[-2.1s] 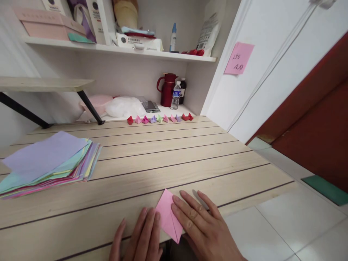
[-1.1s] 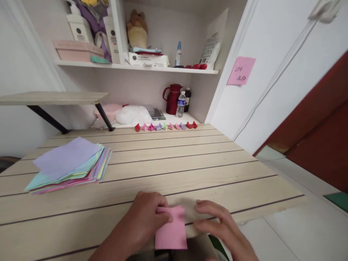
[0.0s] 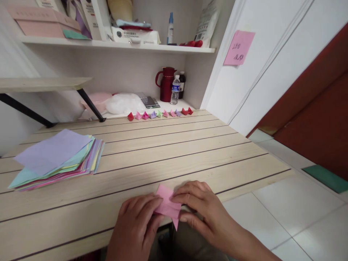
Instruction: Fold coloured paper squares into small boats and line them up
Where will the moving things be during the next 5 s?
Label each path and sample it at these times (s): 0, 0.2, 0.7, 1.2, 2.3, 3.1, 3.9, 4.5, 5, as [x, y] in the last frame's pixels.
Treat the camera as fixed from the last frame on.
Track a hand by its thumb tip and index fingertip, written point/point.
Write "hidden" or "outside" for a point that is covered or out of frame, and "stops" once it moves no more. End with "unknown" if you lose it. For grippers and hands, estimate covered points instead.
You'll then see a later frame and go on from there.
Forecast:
pink folded paper: [169, 205] [169, 202] [167, 202] [166, 201] [171, 218] [151, 209] [167, 196] [167, 202] [167, 199]
left hand: [160, 214]/[164, 202] [157, 208]/[164, 202] [154, 203]/[155, 205] [152, 198]/[153, 197] [157, 226]/[163, 216] [161, 191]/[166, 197] [169, 222]/[167, 197] [159, 219]/[162, 214] [158, 218]/[165, 205]
right hand: [179, 217]/[169, 198] [179, 212]/[171, 200] [172, 194]/[176, 200] [177, 193]/[163, 186] [175, 217]/[169, 219] [194, 184]/[183, 181] [179, 203]/[167, 196] [175, 211]/[174, 209] [170, 201]/[174, 204]

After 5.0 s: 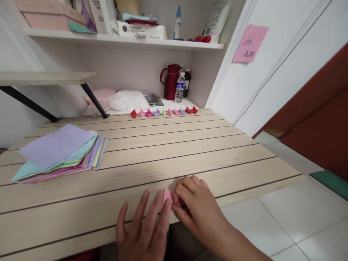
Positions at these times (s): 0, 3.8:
pink folded paper: [168, 199] [170, 213]
right hand: [172, 202]/[176, 205] [177, 221]/[163, 192]

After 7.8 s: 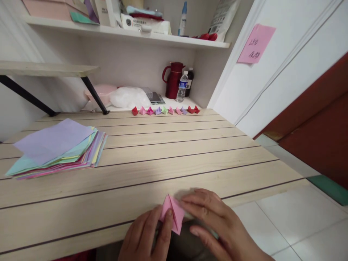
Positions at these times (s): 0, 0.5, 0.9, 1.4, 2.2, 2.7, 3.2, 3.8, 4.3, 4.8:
pink folded paper: [172, 213] [170, 214] [167, 203] [163, 203] [166, 203] [169, 206] [174, 216] [176, 214] [175, 215] [176, 211]
right hand: [193, 224]/[180, 204] [188, 233]/[177, 220] [175, 243]/[168, 203] [178, 235]/[168, 202] [187, 231]/[171, 213] [190, 231]/[171, 219] [192, 228]/[179, 217] [187, 225]/[179, 214] [186, 221]/[180, 219] [188, 220]/[180, 210]

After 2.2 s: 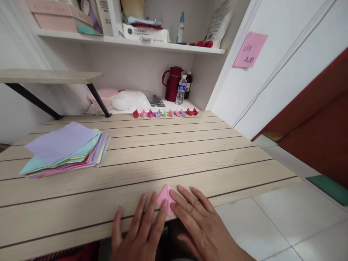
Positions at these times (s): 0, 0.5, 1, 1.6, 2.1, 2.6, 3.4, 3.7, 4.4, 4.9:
pink folded paper: [166, 199] [169, 202] [174, 211] [175, 209] [174, 209] [176, 206] [176, 206] [175, 204] [175, 207] [177, 209]
left hand: [147, 228]/[168, 204] [146, 233]/[170, 209] [160, 219]/[165, 199] [163, 213]/[169, 203] [164, 215]/[169, 204] [169, 218]/[171, 207] [164, 209]/[167, 205] [164, 213]/[169, 205] [168, 209]/[168, 194] [155, 212]/[175, 199]
right hand: [186, 225]/[171, 208] [189, 225]/[171, 214] [190, 221]/[178, 212] [185, 218]/[178, 209] [184, 214]/[179, 213] [186, 214]/[179, 205] [184, 201]/[178, 197] [187, 203]/[179, 198] [184, 200]/[182, 206] [183, 203]/[182, 207]

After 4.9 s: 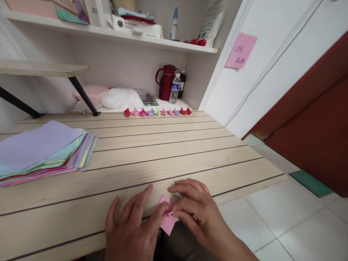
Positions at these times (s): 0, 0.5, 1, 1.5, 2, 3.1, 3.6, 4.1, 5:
pink folded paper: [167, 216] [168, 215] [168, 215] [171, 209] [178, 205] [170, 204] [168, 210] [162, 218] [163, 219]
left hand: [144, 221]/[166, 204] [157, 217]/[166, 199] [159, 212]/[160, 198] [156, 208]/[154, 194] [163, 229]/[177, 207] unknown
right hand: [175, 209]/[173, 213] [174, 201]/[176, 207] [172, 200]/[176, 204] [183, 200]/[171, 194] [197, 205]/[188, 185] [172, 213]/[167, 222] [183, 216]/[167, 208] [180, 228]/[165, 210] [176, 227]/[165, 214]

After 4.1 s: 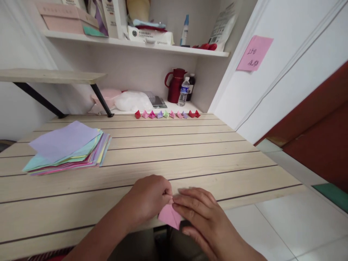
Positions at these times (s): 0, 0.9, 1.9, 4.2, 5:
pink folded paper: [170, 214] [171, 215] [168, 206] [165, 199] [182, 188]
left hand: [167, 197]/[169, 206] [155, 228]/[167, 212] [159, 218]/[160, 212] [152, 233]/[168, 208] [147, 182]/[148, 173]
right hand: [187, 225]/[173, 207] [183, 224]/[173, 211] [178, 206]/[177, 210] [177, 229]/[165, 208] [179, 189]/[182, 191]

